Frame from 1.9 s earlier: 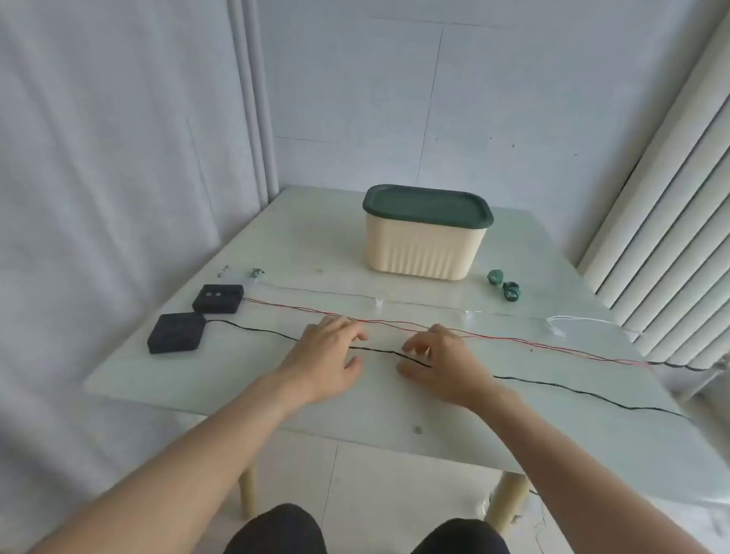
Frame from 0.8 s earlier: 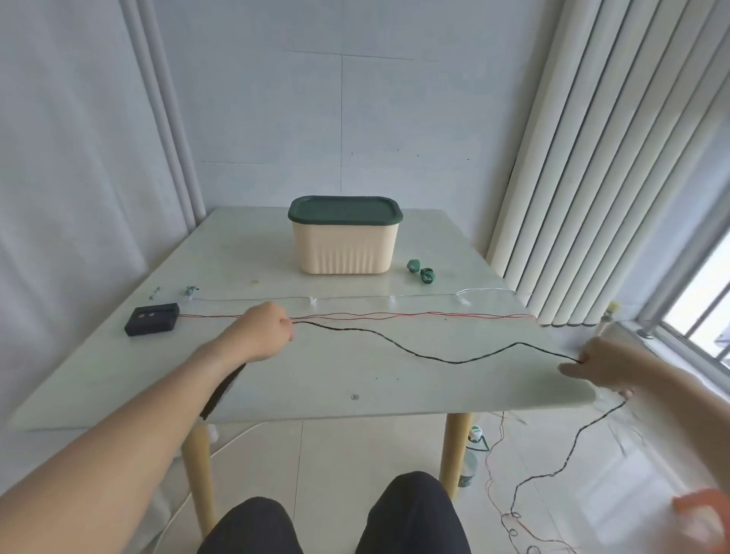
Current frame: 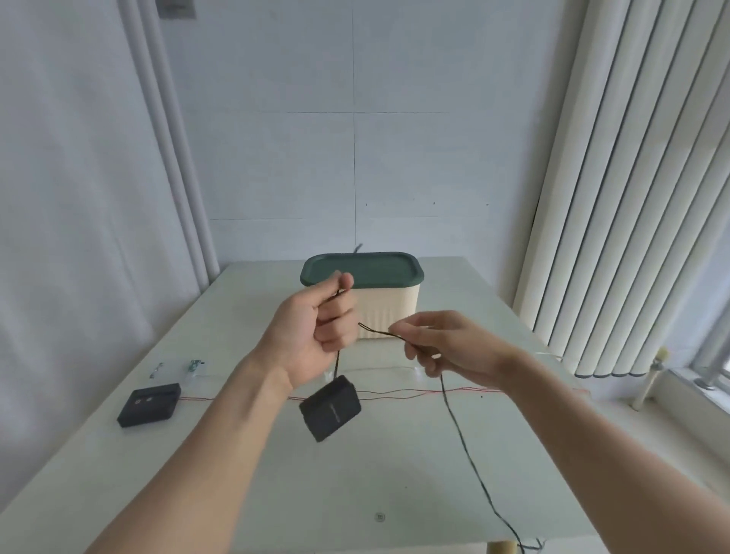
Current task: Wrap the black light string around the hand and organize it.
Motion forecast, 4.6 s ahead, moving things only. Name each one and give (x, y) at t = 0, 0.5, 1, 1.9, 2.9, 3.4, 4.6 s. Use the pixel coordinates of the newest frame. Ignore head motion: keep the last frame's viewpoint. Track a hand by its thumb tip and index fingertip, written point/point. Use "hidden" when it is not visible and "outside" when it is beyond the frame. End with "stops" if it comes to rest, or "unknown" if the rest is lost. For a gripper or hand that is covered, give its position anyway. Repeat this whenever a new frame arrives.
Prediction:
black light string with solar panel box: (331, 407) (352, 384) (352, 373) (356, 352) (366, 346) (374, 319) (353, 321)
left hand: (342, 277)/(349, 285) (353, 267)/(366, 261) (367, 283)/(371, 301) (380, 262)/(389, 283) (351, 232)/(371, 239) (359, 230)/(371, 241) (365, 251)/(380, 258)
right hand: (397, 330)/(394, 342) (364, 357)/(373, 370) (370, 278)/(372, 276) (390, 254)/(380, 262) (356, 297)/(359, 308) (369, 271)/(362, 288) (401, 259)/(409, 269)

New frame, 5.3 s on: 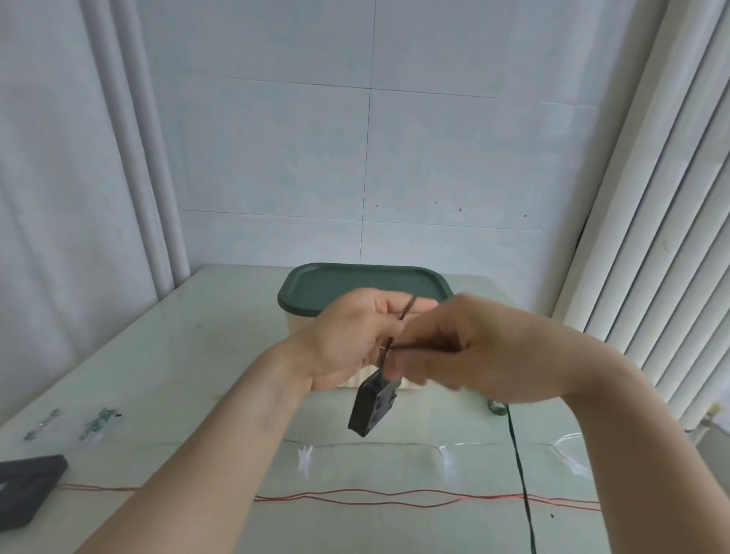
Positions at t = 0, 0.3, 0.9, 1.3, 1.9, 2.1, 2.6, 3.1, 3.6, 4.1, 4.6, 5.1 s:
black light string with solar panel box: (373, 402) (345, 435) (335, 374) (367, 415) (342, 424) (341, 423) (319, 363) (354, 398) (312, 386) (330, 392) (322, 347) (380, 422)
left hand: (412, 338)/(446, 326) (424, 305)/(447, 361) (352, 240)/(388, 233) (402, 314)/(418, 311) (425, 352)/(412, 384) (397, 299)/(366, 310) (334, 237)/(360, 226) (405, 301)/(426, 328) (373, 296)/(396, 326) (368, 253)/(364, 282) (313, 235)/(337, 223) (414, 320)/(417, 354)
right hand: (388, 362)/(409, 392) (411, 332)/(441, 329) (411, 340)/(434, 378) (375, 364)/(374, 385) (453, 336)/(461, 352) (424, 301)/(427, 327) (395, 337)/(384, 357) (396, 332)/(378, 330) (433, 380)/(445, 388) (409, 286)/(410, 330) (369, 353)/(379, 392) (371, 344)/(401, 385)

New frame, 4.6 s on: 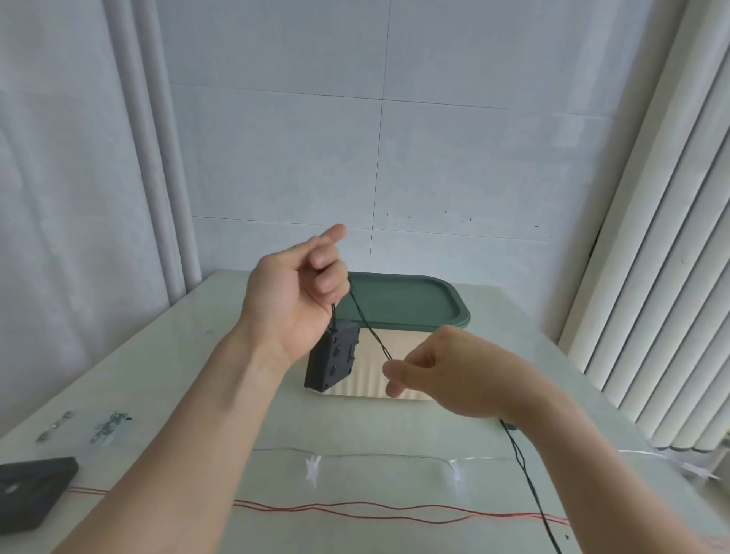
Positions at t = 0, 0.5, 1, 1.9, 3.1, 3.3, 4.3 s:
black light string with solar panel box: (333, 355) (391, 433) (338, 409) (323, 388) (329, 419) (327, 432) (314, 362)
left hand: (326, 242)/(350, 231) (426, 330)/(429, 365) (411, 333)/(408, 364) (311, 272)/(298, 265) (406, 317)/(404, 361) (394, 312)/(402, 360) (288, 239)/(274, 254)
right hand: (380, 362)/(390, 402) (383, 353)/(414, 396) (446, 347)/(467, 363) (408, 336)/(409, 375) (397, 358)/(419, 354) (430, 337)/(440, 366) (429, 320)/(436, 348)

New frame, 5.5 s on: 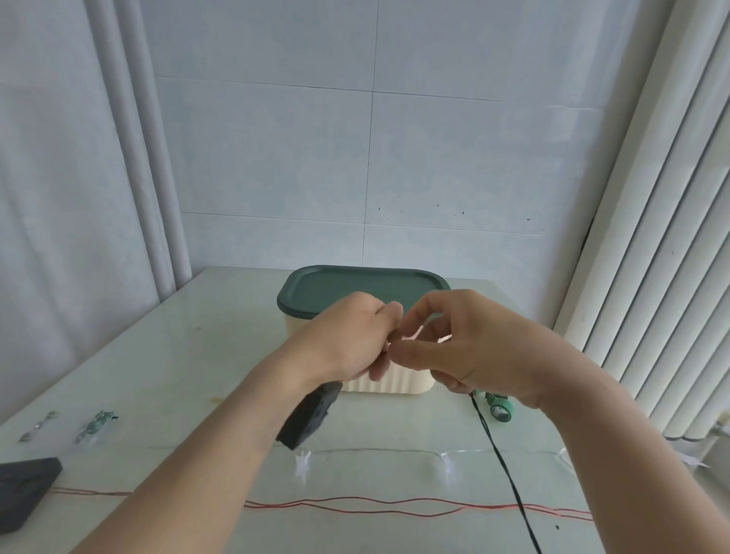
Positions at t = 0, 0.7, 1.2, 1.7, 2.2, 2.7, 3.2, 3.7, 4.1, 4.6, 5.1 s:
black light string with solar panel box: (309, 415) (307, 387) (314, 406) (279, 356) (335, 390) (372, 445) (332, 401) (340, 425) (313, 378) (308, 383) (354, 419)
left hand: (398, 303)/(387, 355) (352, 261)/(360, 295) (363, 262)/(362, 287) (265, 236)/(261, 232) (334, 250)/(358, 255) (405, 299)/(417, 339) (352, 262)/(374, 282) (387, 265)/(372, 309) (308, 223)/(293, 247) (283, 245)/(281, 256) (383, 299)/(389, 327)
right hand: (390, 350)/(402, 354) (392, 291)/(397, 313) (406, 285)/(401, 310) (400, 358)/(394, 386) (380, 382)/(377, 412) (390, 324)/(407, 351) (391, 323)/(390, 364) (406, 290)/(407, 344) (411, 341)/(390, 397) (386, 333)/(375, 345) (371, 329)/(369, 363)

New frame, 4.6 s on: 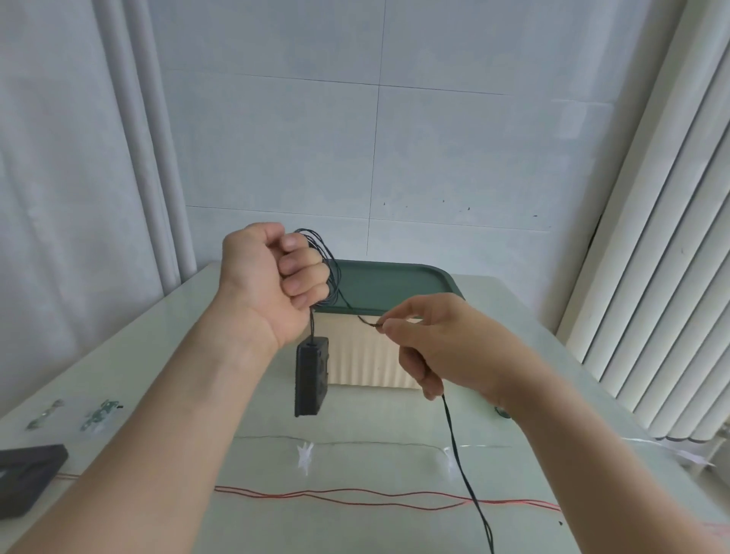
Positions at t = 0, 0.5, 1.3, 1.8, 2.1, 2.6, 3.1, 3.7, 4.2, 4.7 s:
black light string with solar panel box: (311, 375) (357, 410) (265, 372) (326, 418) (326, 362) (296, 351) (338, 412) (307, 376) (312, 399) (321, 381)
left hand: (288, 237)/(285, 247) (387, 291)/(393, 319) (314, 251)/(316, 264) (381, 253)/(363, 288) (318, 224)/(308, 240) (265, 227)/(275, 226) (392, 286)/(399, 328) (318, 247)/(337, 265) (381, 268)/(382, 306) (347, 236)/(329, 259)
right hand: (390, 326)/(379, 337) (375, 321)/(373, 355) (409, 310)/(407, 338) (398, 296)/(394, 325) (380, 344)/(391, 371) (380, 332)/(388, 351) (375, 331)/(377, 365) (354, 353)/(373, 342) (430, 259)/(419, 288) (425, 254)/(419, 292)

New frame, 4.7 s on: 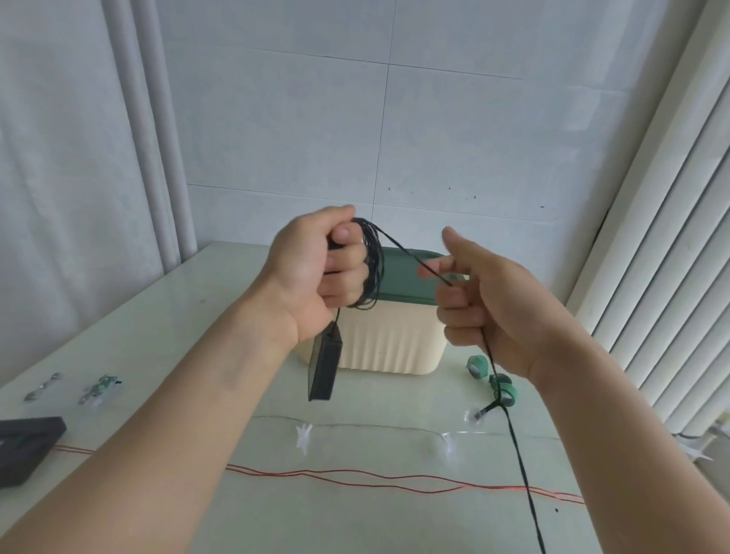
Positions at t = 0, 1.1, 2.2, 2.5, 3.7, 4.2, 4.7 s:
black light string with solar panel box: (324, 361) (346, 366) (305, 345) (281, 367) (281, 327) (348, 389) outside
left hand: (355, 215)/(336, 237) (372, 212)/(372, 243) (359, 221)/(353, 259) (349, 229)/(348, 266) (279, 204)/(279, 196) (337, 232)/(363, 226) (454, 475)/(498, 523)
right hand: (434, 236)/(427, 275) (376, 318)/(376, 338) (370, 336)/(364, 306) (397, 279)/(377, 308) (401, 349)/(386, 315) (460, 345)/(420, 351) outside

